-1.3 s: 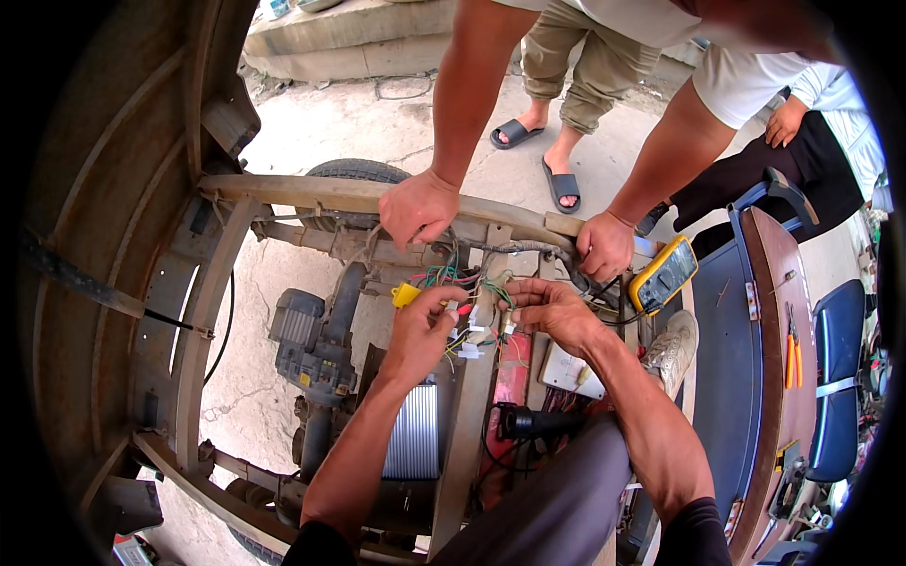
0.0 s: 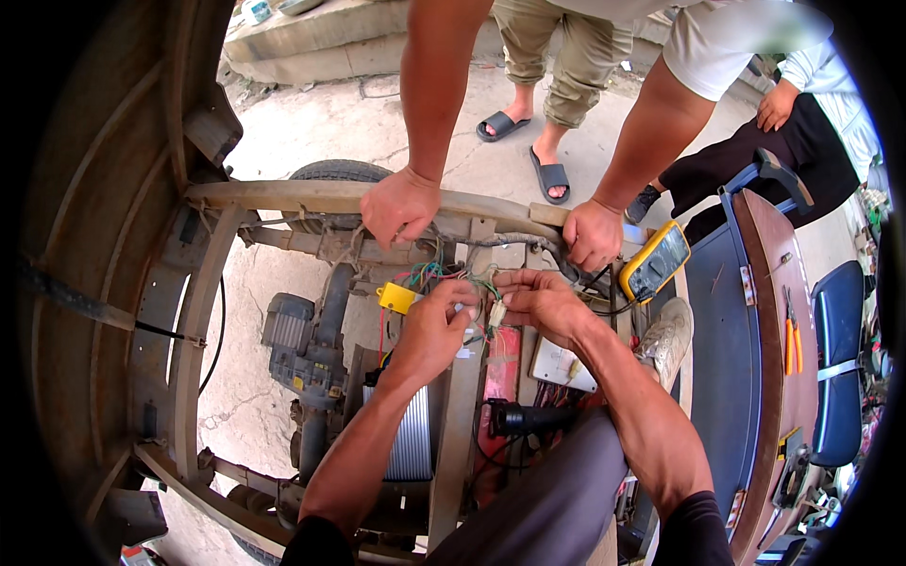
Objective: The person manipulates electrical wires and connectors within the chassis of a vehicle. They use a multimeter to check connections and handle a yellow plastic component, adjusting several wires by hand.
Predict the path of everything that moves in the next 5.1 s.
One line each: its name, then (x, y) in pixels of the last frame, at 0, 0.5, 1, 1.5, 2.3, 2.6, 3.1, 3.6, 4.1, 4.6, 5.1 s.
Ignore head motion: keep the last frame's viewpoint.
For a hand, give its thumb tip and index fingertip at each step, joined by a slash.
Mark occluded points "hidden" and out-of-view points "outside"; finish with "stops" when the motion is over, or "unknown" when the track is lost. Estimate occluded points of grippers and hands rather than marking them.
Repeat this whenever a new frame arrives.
white connector with green and yellow wires: (497, 313) (498, 312) (497, 309) (492, 301) (489, 316) (491, 316) (484, 315) (484, 322) (486, 299) stops
bundle of colored wires with plugs: (456, 304) (453, 305) (449, 316) (447, 319) (444, 310) (445, 310) (445, 309) (442, 312) (448, 312) (448, 282) (451, 307)
left hand: (468, 308)/(469, 292) (469, 319)/(468, 300) (446, 304)/(452, 290) (453, 310)/(454, 298) (456, 315)/(462, 301) (453, 316)/(460, 304) (450, 312)/(456, 311) (457, 319)/(463, 316) (454, 311)/(458, 303) (466, 322)/(472, 306) (453, 310)/(454, 294)
right hand: (503, 300)/(492, 284) (506, 298)/(493, 283) (503, 295)/(494, 282) (502, 282)/(495, 273) (492, 296)/(485, 293) (495, 298)/(491, 296) (496, 287)/(496, 271) (501, 314)/(500, 300) (487, 311)/(491, 312) (490, 292)/(487, 304) (491, 293)/(482, 301)

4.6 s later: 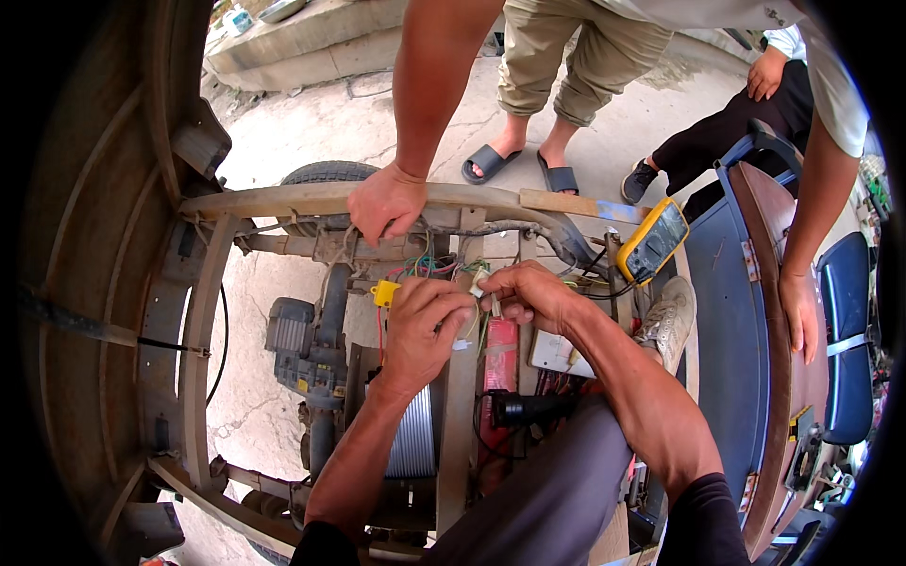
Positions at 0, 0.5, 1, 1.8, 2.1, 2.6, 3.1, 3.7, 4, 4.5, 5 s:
white connector with green and yellow wires: (478, 284) (480, 285) (478, 283) (488, 294) (489, 296) (481, 305) (476, 306) (468, 305) (458, 301) (459, 285) (446, 278)
bundle of colored wires with plugs: (436, 275) (442, 299) (442, 299) (431, 271) stops
left hand: (461, 314)/(466, 298) (448, 303)/(448, 287) (448, 294)/(451, 293) (463, 315)/(465, 307) (476, 321)/(476, 312) (456, 305)/(460, 299) (451, 300)/(456, 296) (457, 297)/(460, 291) (455, 309)/(447, 279) (454, 317)/(435, 268) (453, 306)/(451, 299)
right hand: (485, 282)/(483, 295) (487, 283)/(478, 292) (484, 281)/(477, 292) (506, 282)/(497, 272) (509, 274)/(503, 270) (502, 294)/(496, 283) (498, 298)/(492, 281) (476, 315)/(478, 305) (465, 313)/(468, 302) (468, 299)/(469, 290) (456, 296)/(458, 289)

